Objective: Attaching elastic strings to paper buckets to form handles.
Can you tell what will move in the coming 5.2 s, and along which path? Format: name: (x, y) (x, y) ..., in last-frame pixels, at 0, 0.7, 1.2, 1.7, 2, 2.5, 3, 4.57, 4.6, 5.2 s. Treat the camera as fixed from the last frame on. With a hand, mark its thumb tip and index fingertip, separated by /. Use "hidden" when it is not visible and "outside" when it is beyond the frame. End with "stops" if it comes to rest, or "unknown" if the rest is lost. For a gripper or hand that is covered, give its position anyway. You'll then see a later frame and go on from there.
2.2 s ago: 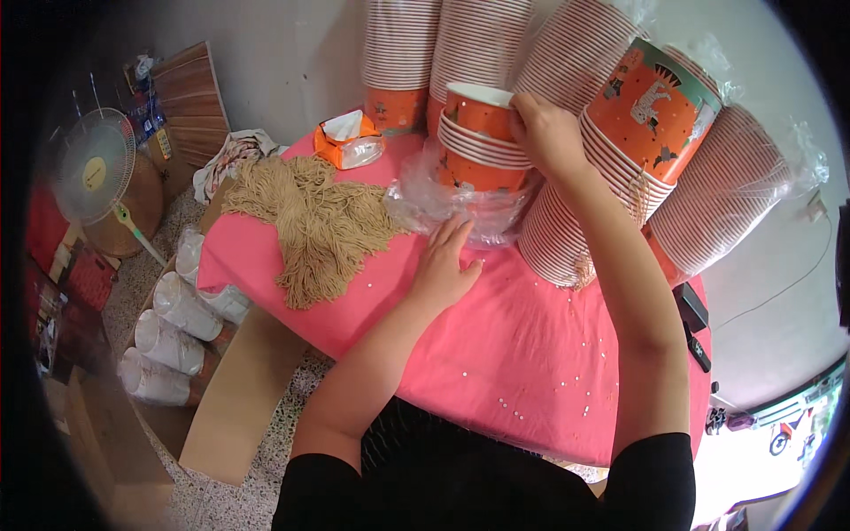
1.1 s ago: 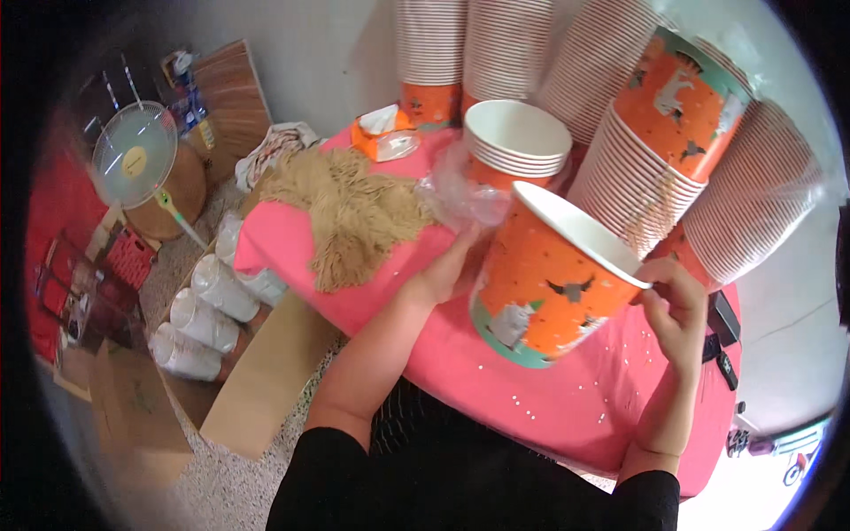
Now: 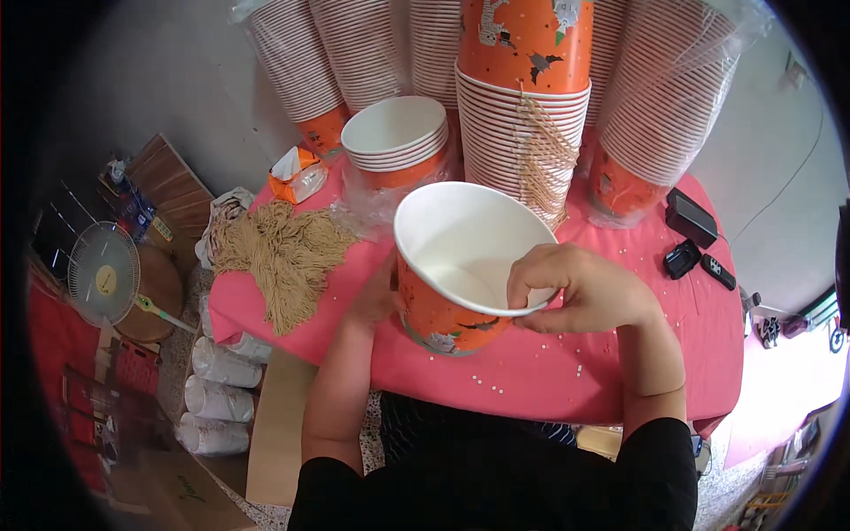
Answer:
orange paper bucket: (467, 268) (511, 328) (503, 339) (478, 257) (480, 258) (479, 256) (480, 257) (520, 259) stops
left hand: (404, 304)/(416, 231) (380, 305)/(445, 254) (412, 351)/(458, 266) (435, 320)/(424, 225) (440, 319)/(424, 225) (446, 321)/(426, 226) (455, 327)/(429, 229) (313, 263)/(312, 257) stops
right hand: (526, 326)/(524, 311) (525, 243)/(517, 234) (497, 268)/(490, 252) (508, 292)/(477, 264) (512, 288)/(489, 267) (517, 300)/(491, 265) (507, 291)/(498, 275) (539, 342)/(526, 311) (538, 343)/(525, 313) (537, 340)/(516, 311)

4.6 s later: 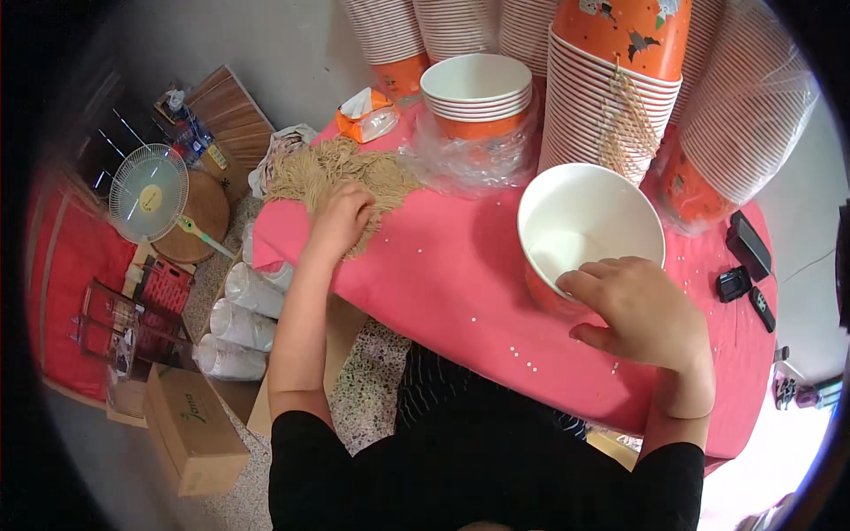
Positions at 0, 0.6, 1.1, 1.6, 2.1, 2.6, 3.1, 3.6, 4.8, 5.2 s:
tan elastic string: hidden hidden (512, 298) (530, 287) (538, 292) (542, 288) (562, 265) (580, 265) (559, 264) (555, 267)
left hand: (368, 206)/(369, 200) (371, 201)/(369, 200) (500, 293)/(494, 287) (525, 288)/(518, 288) (533, 290)/(525, 291) (537, 289)/(531, 289) (501, 291)/(498, 273) (456, 321)/(475, 322) (530, 251)/(532, 247) (537, 264)/(539, 247)
right hand: (585, 329)/(580, 293) (584, 325)/(571, 289) (572, 310)/(567, 288) (567, 277)/(567, 274) (568, 276)/(563, 270) (562, 280)/(554, 281) (658, 204)/(663, 197) (757, 192)/(757, 186) (583, 268)/(579, 254) (571, 276)/(573, 265)

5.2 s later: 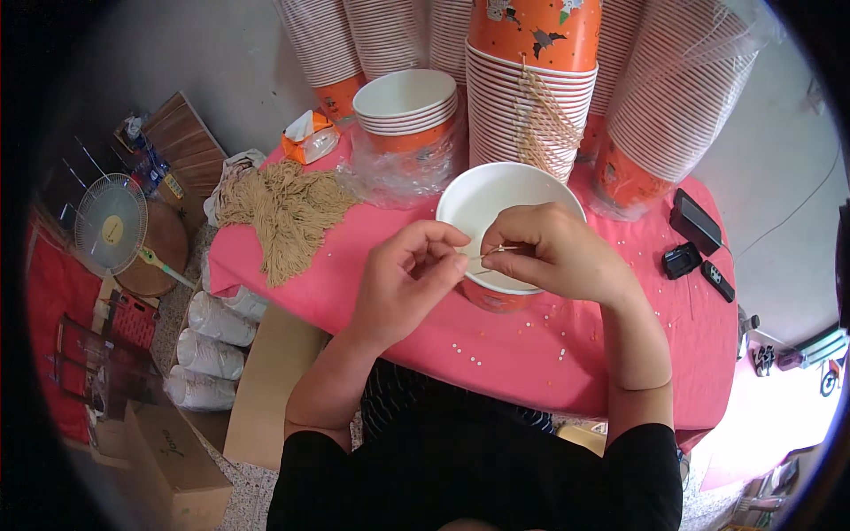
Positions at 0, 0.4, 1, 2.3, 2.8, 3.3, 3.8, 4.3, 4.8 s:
tan elastic string: (478, 258) (482, 252) (475, 248) (469, 262) (470, 267) (486, 289) (459, 263) (459, 257) (468, 263)
left hand: (461, 256)/(462, 241) (482, 272)/(477, 249) (459, 259)/(465, 261) (471, 270)/(470, 257) (468, 275)/(464, 267) (468, 273)/(463, 269) (449, 260)/(451, 264) (439, 253)/(451, 256) (453, 262)/(459, 254)
right hand: (494, 264)/(496, 255) (490, 258)/(503, 261) (505, 256)/(492, 237) (486, 263)/(493, 256) (480, 267)/(486, 261) (476, 267)/(491, 276) (469, 271)/(473, 261) (473, 262)/(470, 250) (479, 258)/(483, 247)

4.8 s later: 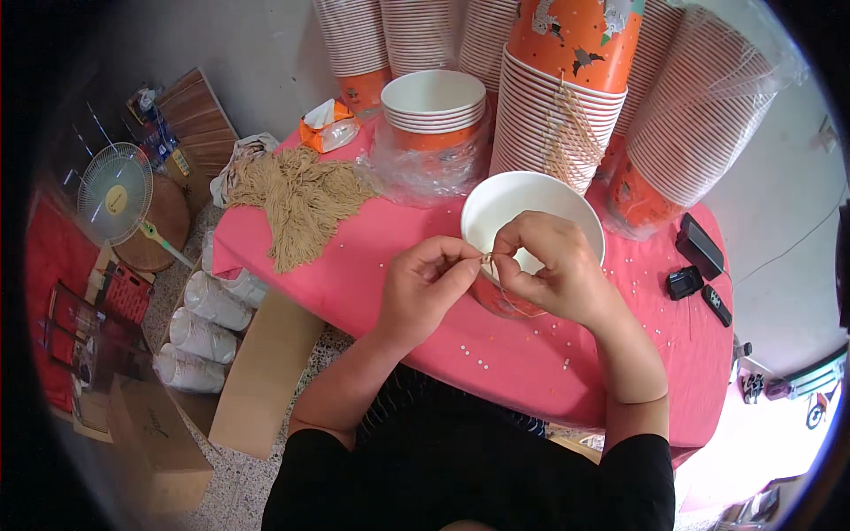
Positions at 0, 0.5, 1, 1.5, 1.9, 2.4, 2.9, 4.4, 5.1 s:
tan elastic string: (490, 267) (498, 288) (494, 287) (495, 289) (492, 286) (507, 287) (549, 219) (513, 226) (508, 221)
left hand: (474, 265)/(480, 257) (480, 269)/(486, 257) (477, 266)/(480, 257) (473, 263)/(478, 259) (469, 258)/(473, 253) (491, 258)/(490, 244) (474, 271)/(474, 268) (503, 263)/(519, 260) (486, 283)/(495, 274)
right hand: (502, 263)/(508, 252) (508, 262)/(516, 250) (513, 257)/(520, 240) (508, 262)/(513, 246) (507, 264)/(508, 255) (520, 258)/(522, 245) (568, 220)/(576, 205) (577, 224)/(568, 209) (566, 207)/(557, 196)

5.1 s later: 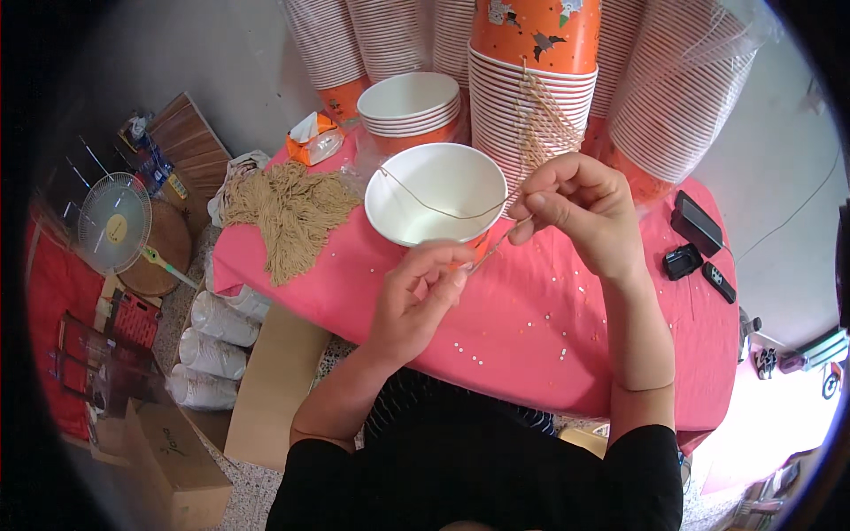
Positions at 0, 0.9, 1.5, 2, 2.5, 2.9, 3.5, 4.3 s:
orange paper bucket: (437, 207) (437, 207) (437, 207) (437, 207) (437, 207) (437, 207) (445, 212) (497, 222)
tan elastic string: (481, 215) (480, 212) (485, 208) (474, 219) (473, 220) (467, 226) (494, 209) (487, 234)
left hand: (467, 278)/(477, 269) (478, 281)/(488, 280) (467, 270)/(494, 275) (437, 259)/(460, 276) (457, 273)/(458, 266) (459, 278)/(454, 268) (444, 254)/(437, 238) (432, 314)/(447, 302)
right hand: (536, 195)/(525, 185) (545, 191)/(538, 181) (538, 180)/(530, 173) (527, 189)/(519, 184) (517, 208)/(515, 184) (479, 275)/(476, 262) (583, 154)/(582, 151) (518, 296)/(522, 291)

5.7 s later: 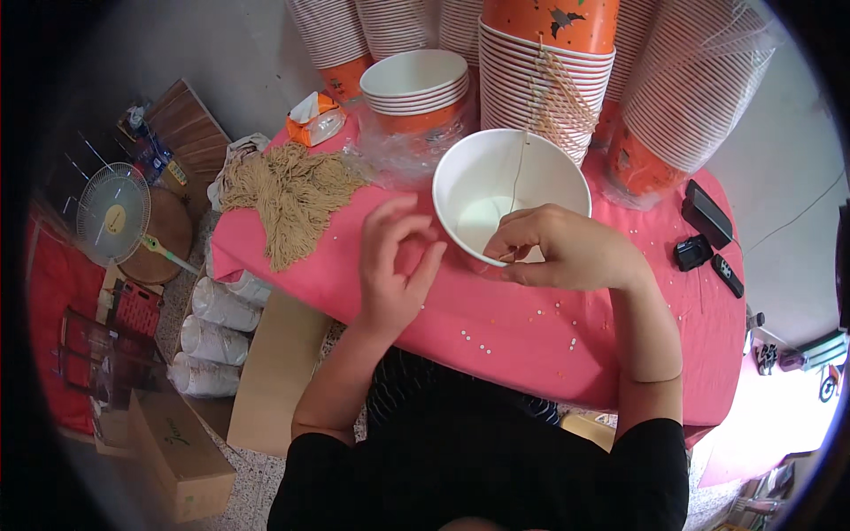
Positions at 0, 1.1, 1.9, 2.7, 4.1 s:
tan elastic string: (514, 192) (492, 232) (493, 211) (490, 225) (527, 179)
left hand: (448, 253)/(441, 232) (420, 213)/(415, 196) (471, 237)/(475, 237) (460, 244)/(465, 238) (463, 259)/(463, 251)
right hand: (514, 281)/(498, 263) (517, 227)/(515, 221) (503, 216)/(498, 202) (516, 224)/(520, 210) (484, 248)/(488, 255)

